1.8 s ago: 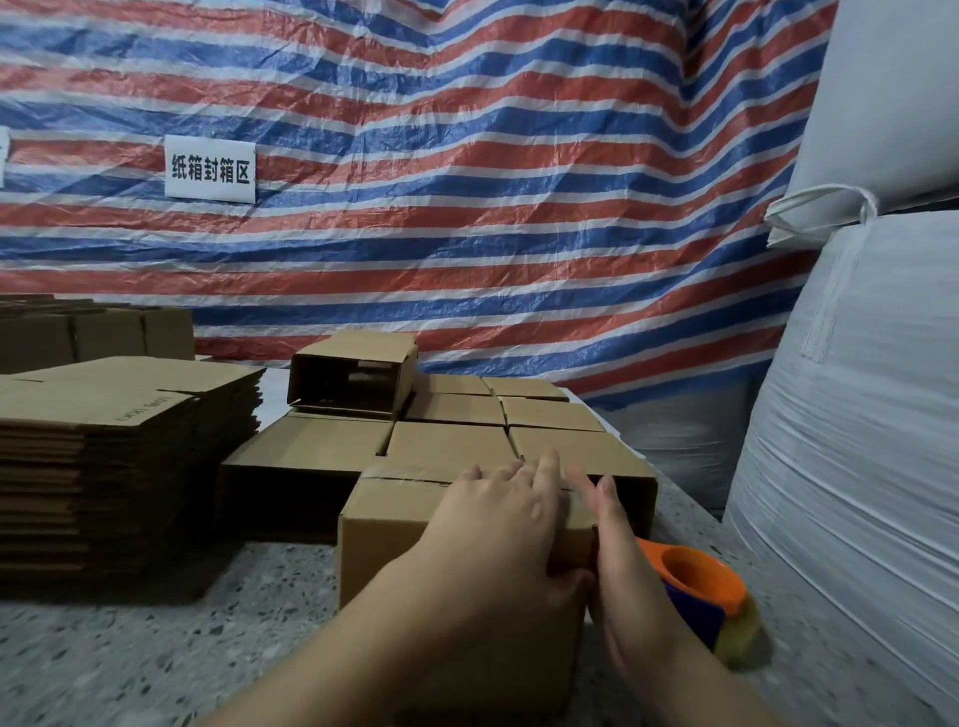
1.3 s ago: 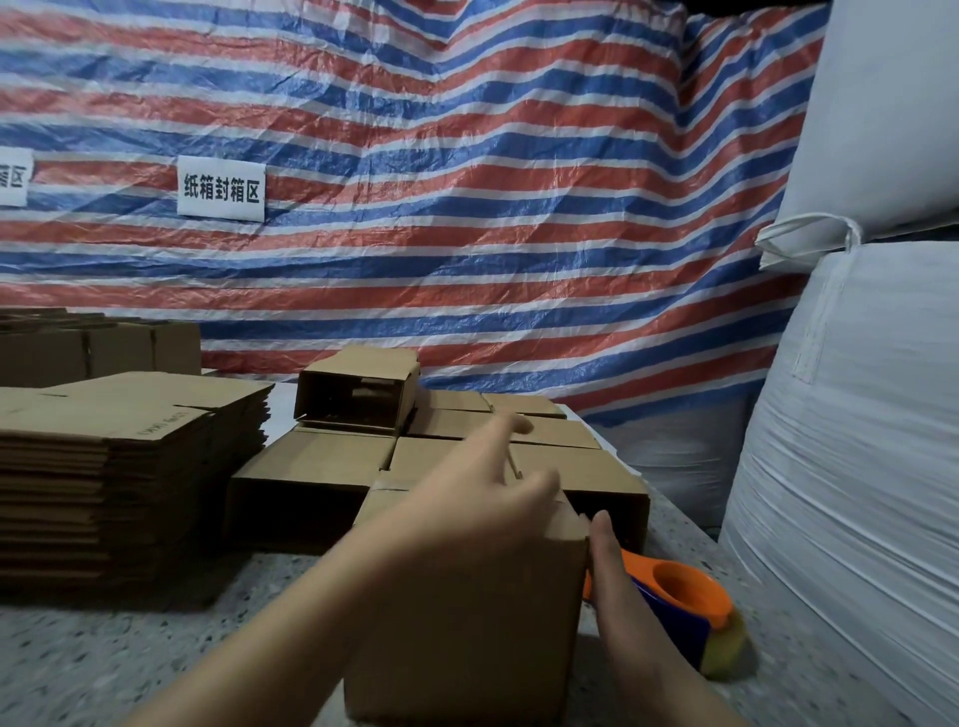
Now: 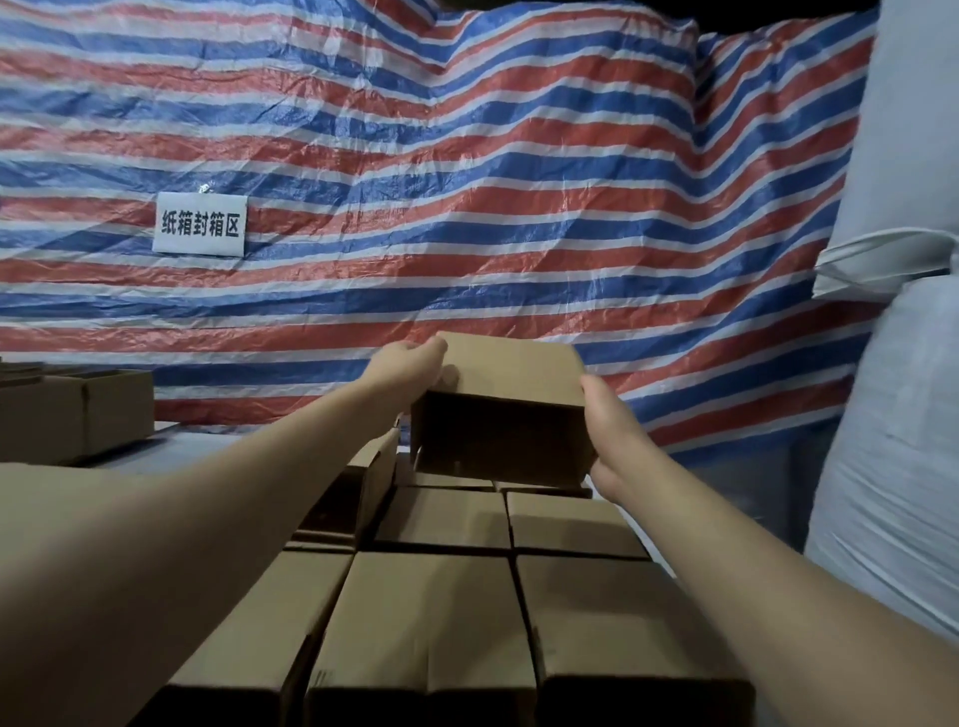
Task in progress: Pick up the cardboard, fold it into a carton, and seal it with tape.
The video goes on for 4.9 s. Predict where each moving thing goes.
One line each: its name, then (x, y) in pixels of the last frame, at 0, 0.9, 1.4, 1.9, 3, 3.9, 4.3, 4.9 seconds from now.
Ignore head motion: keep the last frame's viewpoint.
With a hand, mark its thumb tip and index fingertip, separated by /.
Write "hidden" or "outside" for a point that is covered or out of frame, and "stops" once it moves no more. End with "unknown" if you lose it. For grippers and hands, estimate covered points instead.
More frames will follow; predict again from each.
brown cardboard carton: (499, 408) (449, 442) stops
brown cardboard carton: (37, 495) (37, 495) (37, 495) (37, 495) outside (330, 417) (453, 539) outside
left hand: (441, 339)/(437, 358) (428, 412)/(411, 411) (429, 365)/(409, 374) (146, 399)/(130, 396) outside outside (135, 283)/(159, 384) (216, 631)/(207, 676)
right hand: (573, 372)/(549, 390) (489, 414)/(493, 434) (525, 382)/(536, 405) (482, 363)/(494, 388) (392, 467)/(405, 515) (544, 183)/(509, 263) (745, 319)/(684, 389) (625, 649)/(603, 684)

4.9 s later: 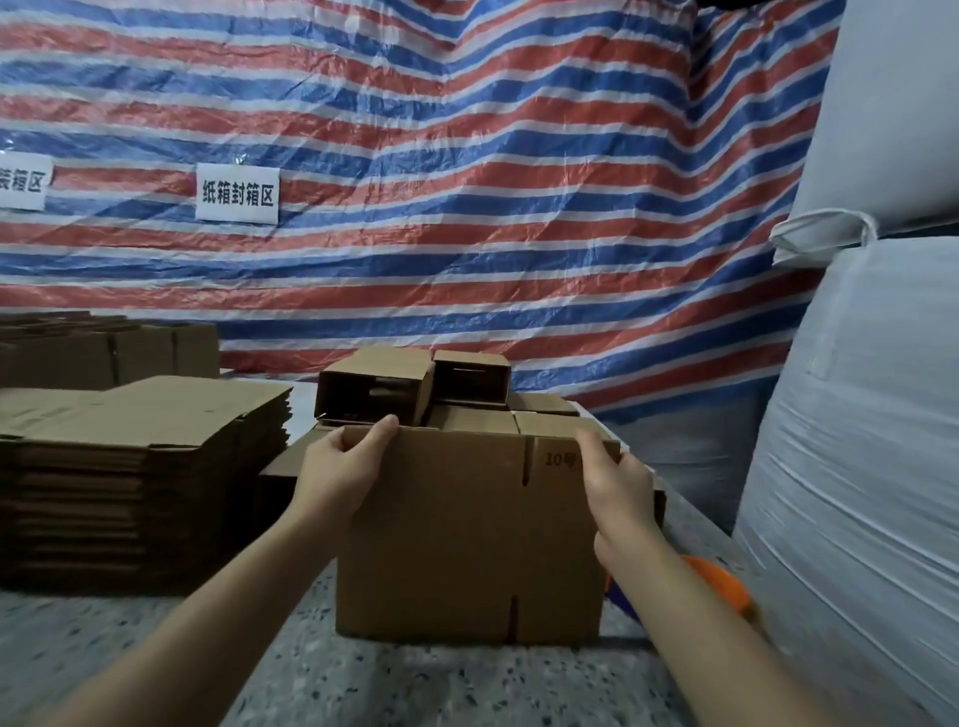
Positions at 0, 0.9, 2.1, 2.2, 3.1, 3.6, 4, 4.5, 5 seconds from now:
brown cardboard carton: (472, 535) (500, 557) (504, 562) (504, 563) (504, 563) (504, 563) (500, 566) stops
left hand: (395, 411)/(386, 437) (417, 425)/(451, 449) (424, 452)/(460, 494) (434, 467)/(454, 495) (426, 461)/(449, 476) (418, 472)/(445, 470) (438, 468)/(452, 480) (438, 481)/(428, 462) (443, 481)/(440, 441)
right hand: (580, 431)/(571, 455) (567, 431)/(543, 470) (600, 466)/(557, 501) (590, 474)/(555, 515) (581, 485)/(570, 525) (578, 492)/(569, 529) (585, 476)/(555, 504) (576, 464)/(542, 482) (569, 479)/(555, 443)

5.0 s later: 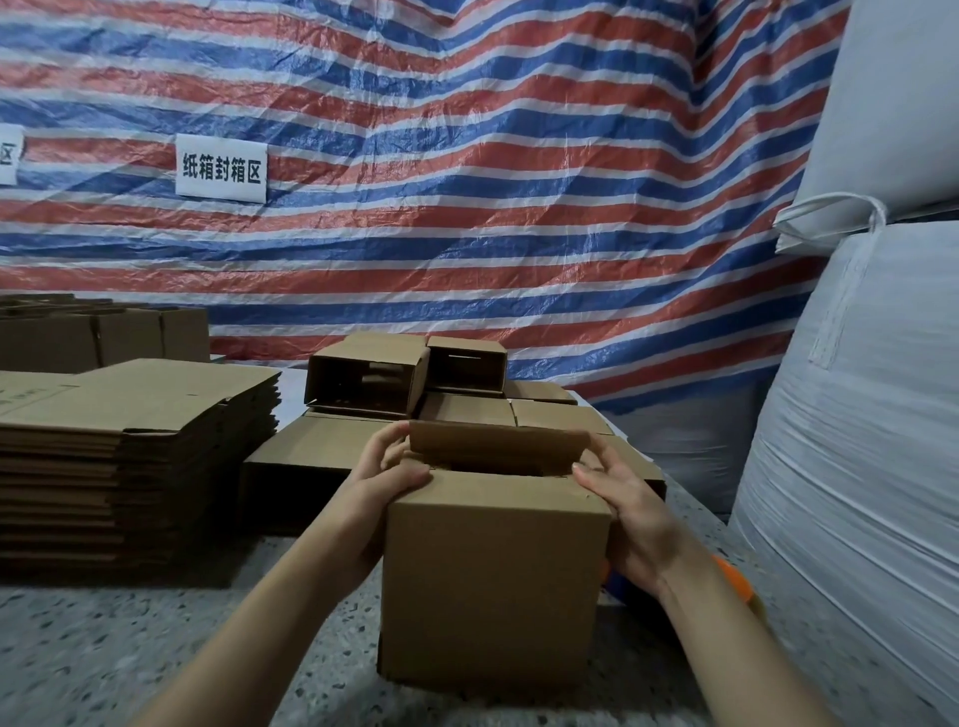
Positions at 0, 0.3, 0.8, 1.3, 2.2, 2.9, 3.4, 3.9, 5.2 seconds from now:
brown cardboard carton: (494, 562) (493, 572) (493, 574) (493, 582) (495, 583) (495, 574) (497, 568) stops
orange and blue tape dispenser: (725, 586) (725, 586) (725, 586) (725, 586) (672, 495) (536, 401) (534, 403) (567, 406) (527, 424)
left hand: (435, 468)/(432, 425) (434, 469)/(426, 464) (465, 452)/(485, 417) (556, 494)/(538, 457) (555, 497)/(539, 457) (508, 437)/(520, 443) (439, 377)/(458, 410) (399, 406)/(416, 407) (395, 461)/(399, 506)
right hand: (570, 466)/(555, 429) (574, 465)/(557, 474) (566, 465)/(560, 476) (602, 449)/(590, 457) (661, 461)/(689, 517) (514, 338)/(532, 374) (508, 344)/(532, 389) (523, 359)/(560, 386) (480, 402)/(536, 416)

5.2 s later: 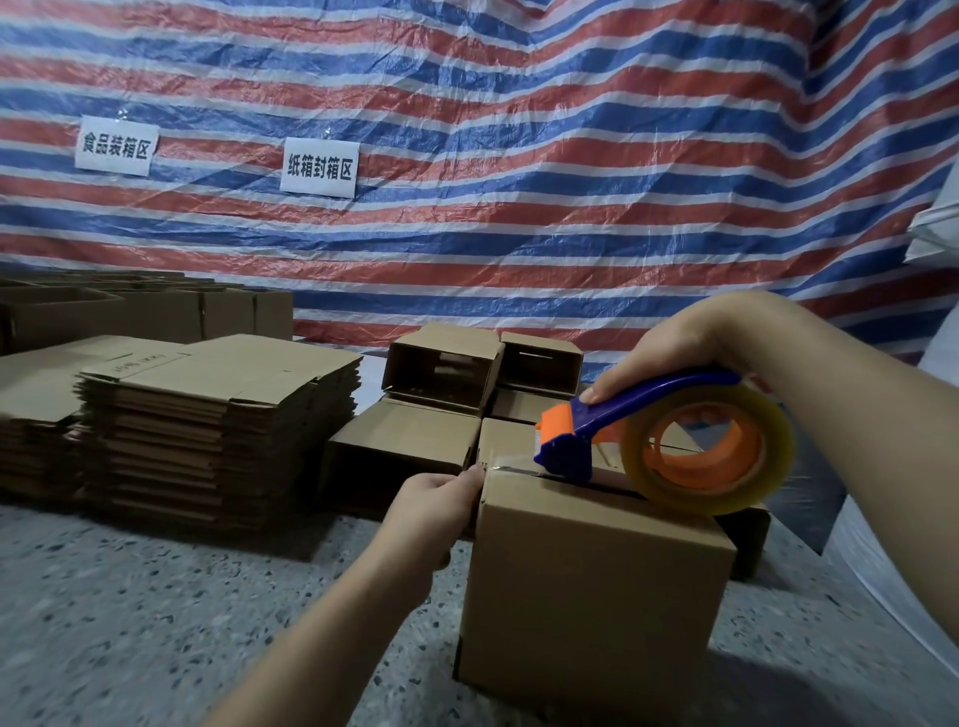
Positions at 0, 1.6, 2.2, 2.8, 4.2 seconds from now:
brown cardboard carton: (595, 585) (594, 587) (593, 598) (590, 595) (576, 592)
orange and blue tape dispenser: (677, 438) (772, 440) (797, 480) (890, 524) (783, 612)
left hand: (483, 458)/(485, 504) (518, 456)/(522, 431) (650, 543)/(605, 471) (657, 552)/(606, 479) (743, 558)/(718, 498)
right hand: (584, 406)/(638, 425) (672, 426)/(731, 435) (694, 453)/(742, 459) (776, 488)/(805, 501) (719, 595)/(783, 641)

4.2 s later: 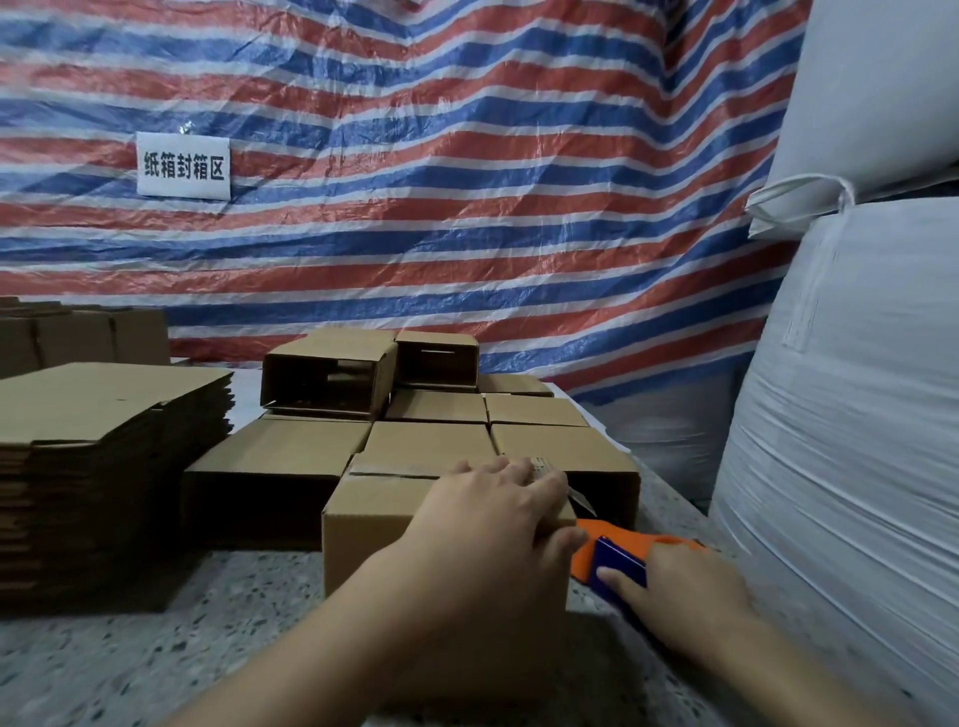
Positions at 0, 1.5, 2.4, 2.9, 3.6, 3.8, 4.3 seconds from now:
brown cardboard carton: (447, 585) (454, 583) (426, 620) (462, 391) (454, 355) (442, 364) (438, 362)
orange and blue tape dispenser: (637, 564) (573, 569) stops
left hand: (583, 523)/(569, 470) (505, 398)/(495, 369) (318, 534)/(324, 573) (359, 325)/(343, 291) (414, 327)/(417, 327) (410, 334)/(410, 333) (413, 325)/(407, 328)
right hand: (592, 558)/(648, 588) (578, 523)/(567, 559) (552, 549)/(552, 573) (581, 364)/(545, 373) (499, 338)/(503, 347) (489, 352)/(487, 361) (496, 332)/(498, 353)

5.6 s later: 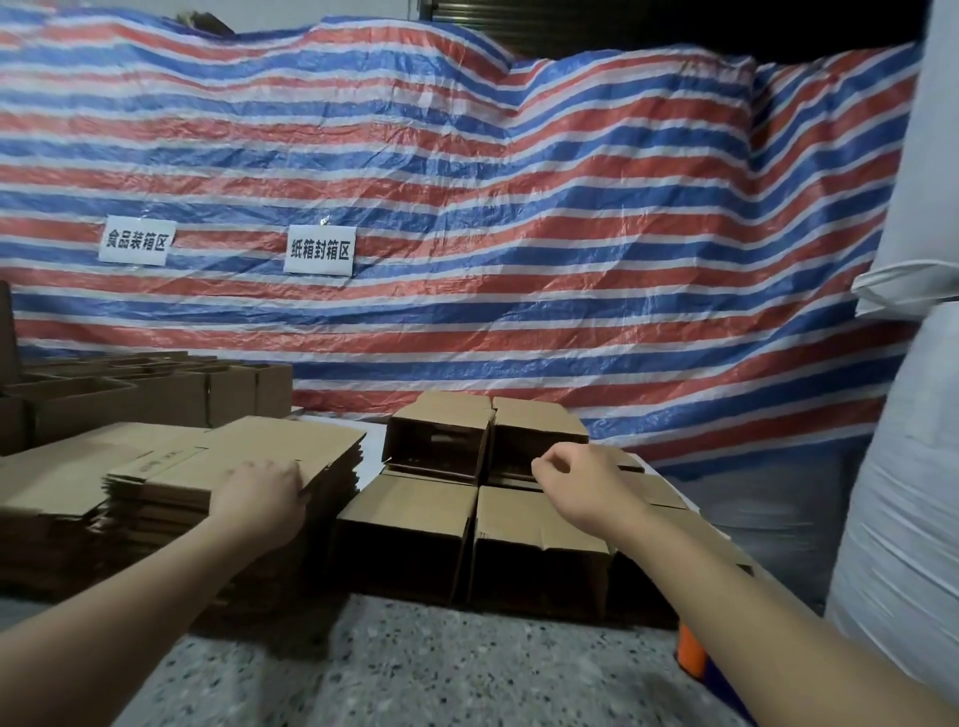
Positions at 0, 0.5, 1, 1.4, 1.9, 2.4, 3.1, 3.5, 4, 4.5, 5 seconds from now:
brown cardboard carton: (243, 454) (262, 408) (466, 380) (531, 425) (529, 610) (528, 617) (550, 637) (557, 642) (554, 642) (560, 644) (563, 643)
left hand: (307, 479)/(291, 476) (312, 387)/(302, 388) (419, 273)/(428, 299) (479, 288)/(475, 303) (481, 487)/(480, 509) (492, 502)/(495, 522) (457, 486)/(523, 521) (475, 501)/(543, 545) (492, 521)/(537, 567) (511, 556)/(519, 541) (508, 545)/(531, 557)
right hand: (531, 454)/(535, 477) (519, 426)/(528, 452) (614, 265)/(600, 290) (679, 288)/(677, 322) (674, 497)/(673, 526) (688, 507)/(711, 546) (690, 508)/(617, 534) (706, 521)/(623, 546) (702, 545)/(643, 576) (707, 546)/(639, 564) (680, 551)/(641, 594)

